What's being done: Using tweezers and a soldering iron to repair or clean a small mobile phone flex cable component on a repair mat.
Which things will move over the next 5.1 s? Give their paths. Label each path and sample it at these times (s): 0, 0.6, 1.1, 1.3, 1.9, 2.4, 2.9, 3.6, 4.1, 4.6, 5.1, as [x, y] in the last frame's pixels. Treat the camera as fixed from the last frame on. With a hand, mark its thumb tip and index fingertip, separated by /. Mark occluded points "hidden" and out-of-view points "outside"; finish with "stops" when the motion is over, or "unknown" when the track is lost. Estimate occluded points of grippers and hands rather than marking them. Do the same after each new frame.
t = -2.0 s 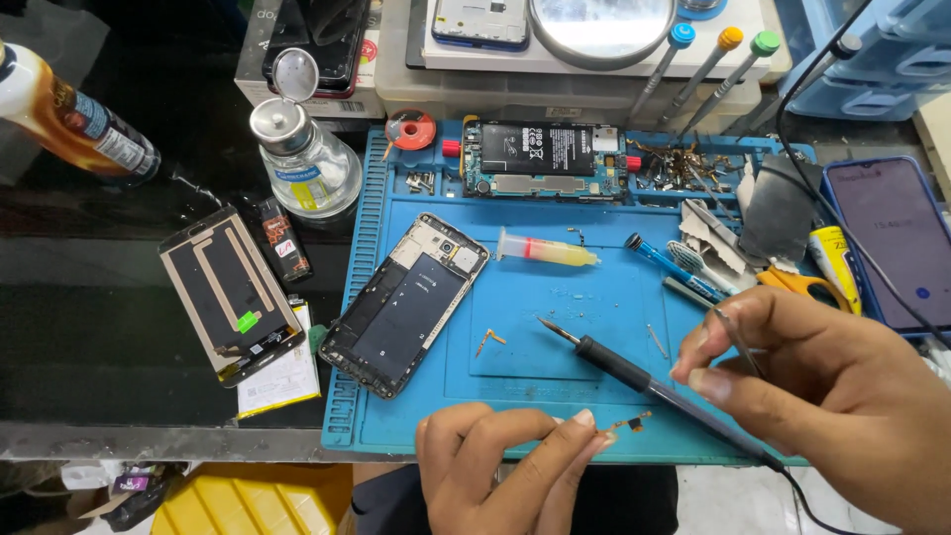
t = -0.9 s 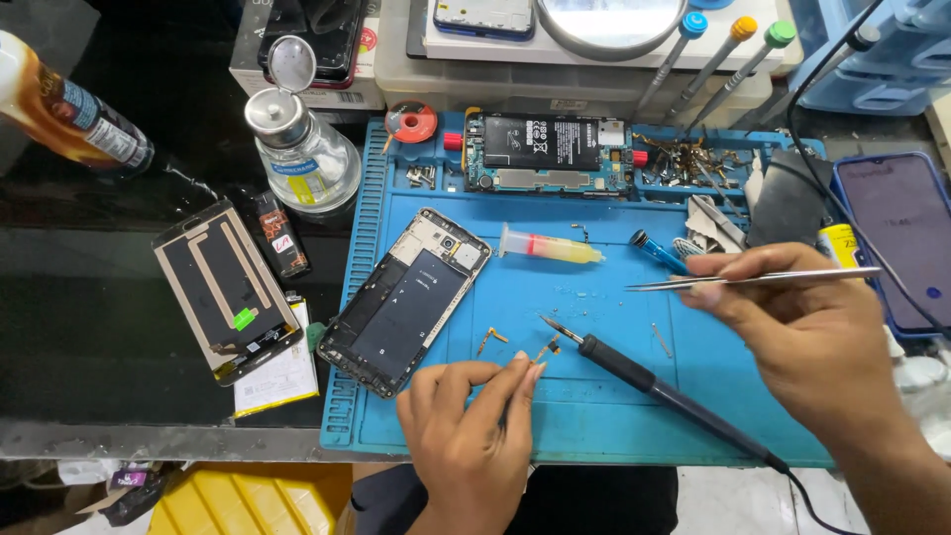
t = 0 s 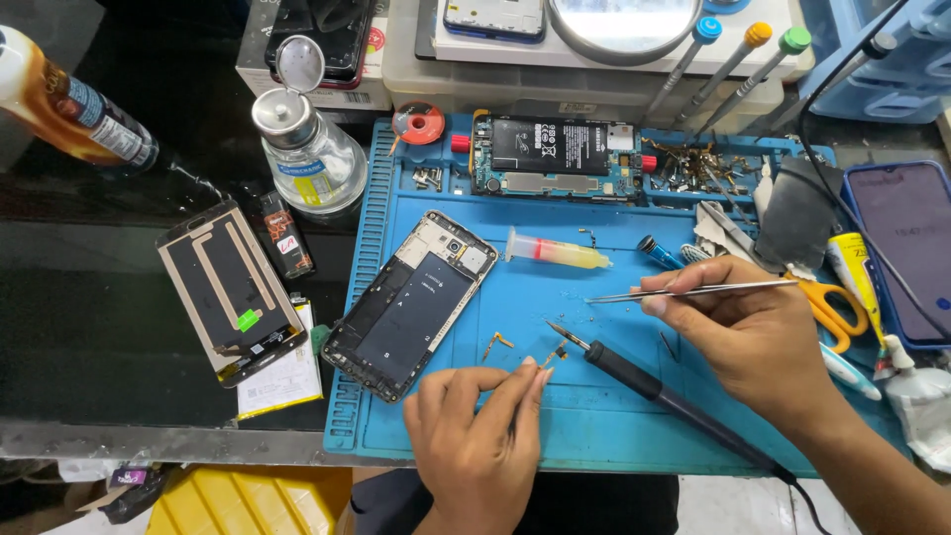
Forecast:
metal tweezers: [692, 291] [699, 305] [683, 311] [678, 313] [673, 316] [691, 304] [696, 304] [680, 324] [673, 325] stops
small phone flex cable with black component: [556, 354] [558, 354] [560, 352] [559, 349] [559, 348] [541, 343] [538, 342] [560, 348] stops
right hand: [653, 308]/[673, 296] [660, 317]/[674, 307] [653, 320]/[666, 312] [649, 324]/[665, 311] [645, 323]/[659, 316] [670, 308]/[678, 301] [677, 310]/[687, 298] [658, 328]/[667, 325] [646, 331]/[660, 327] stops

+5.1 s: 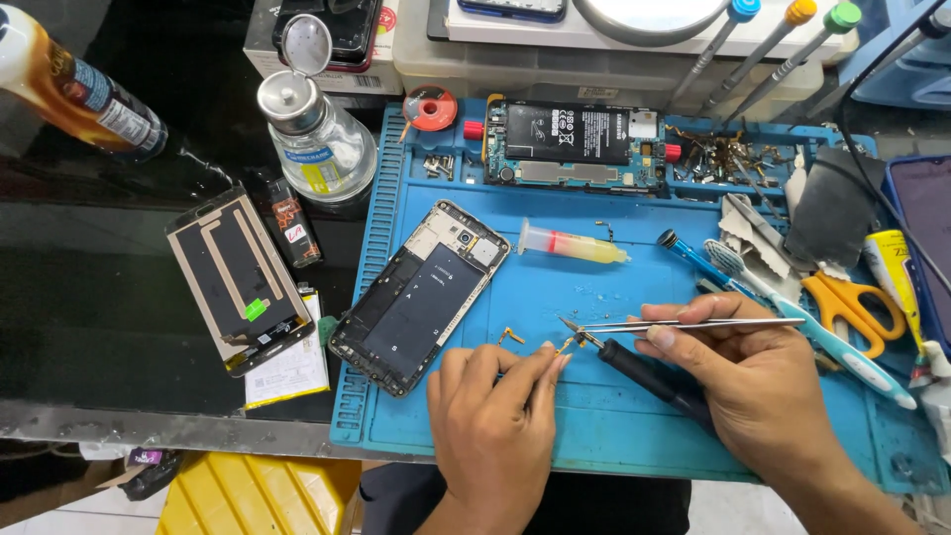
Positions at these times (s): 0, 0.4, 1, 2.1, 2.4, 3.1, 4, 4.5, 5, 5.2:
right hand: [662, 335]/[679, 323] [663, 333]/[680, 327] [663, 333]/[682, 326] [663, 336]/[683, 326] [666, 334]/[684, 322] [681, 325]/[686, 316] stops

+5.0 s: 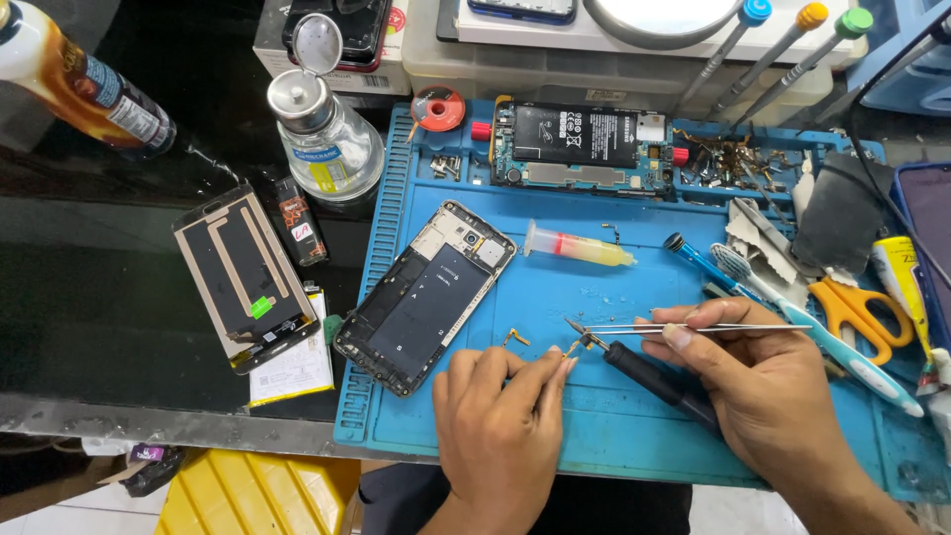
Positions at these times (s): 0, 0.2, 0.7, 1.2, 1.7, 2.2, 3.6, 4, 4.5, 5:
metal tweezers: [697, 328] [700, 327] [700, 326] [700, 330] [701, 331] [702, 331] [719, 343] [723, 355] [718, 355] [718, 371]
right hand: [679, 335]/[686, 329] [681, 331]/[687, 326] [681, 332]/[685, 326] [679, 336]/[687, 332] [680, 338]/[692, 333] [679, 338]/[692, 332] [690, 350]/[705, 350] [692, 359]/[704, 354] [690, 360]/[700, 355] [677, 366]/[696, 363]

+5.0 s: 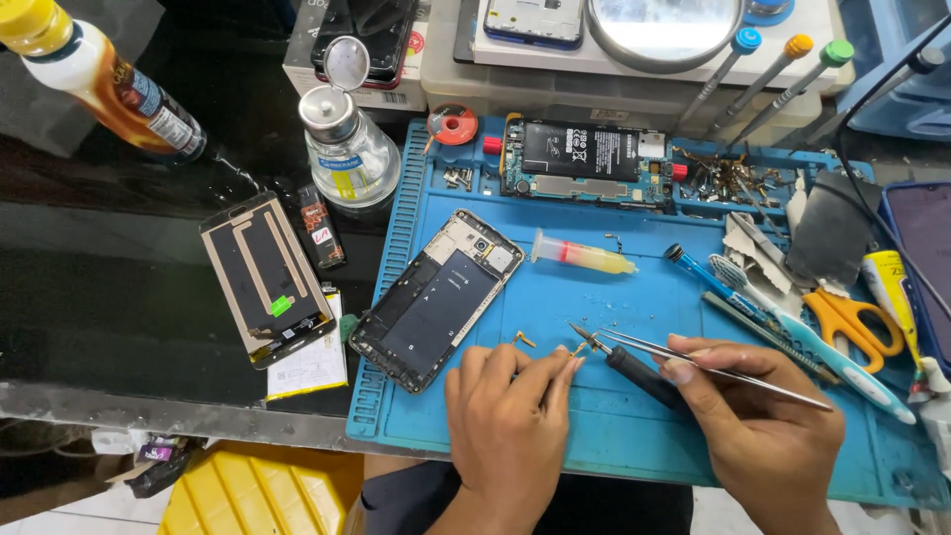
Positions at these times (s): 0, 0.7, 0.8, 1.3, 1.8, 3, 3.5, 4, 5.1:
metal tweezers: [716, 372] [705, 381] [704, 382] [706, 383] [702, 386] [696, 392] stops
right hand: [678, 367]/[696, 364] [668, 377]/[687, 378] [668, 376]/[687, 379] [669, 377]/[688, 377] [665, 381]/[683, 381] [655, 382]/[677, 385] [650, 383]/[672, 383] [657, 383]/[676, 385] [652, 381]/[678, 387]

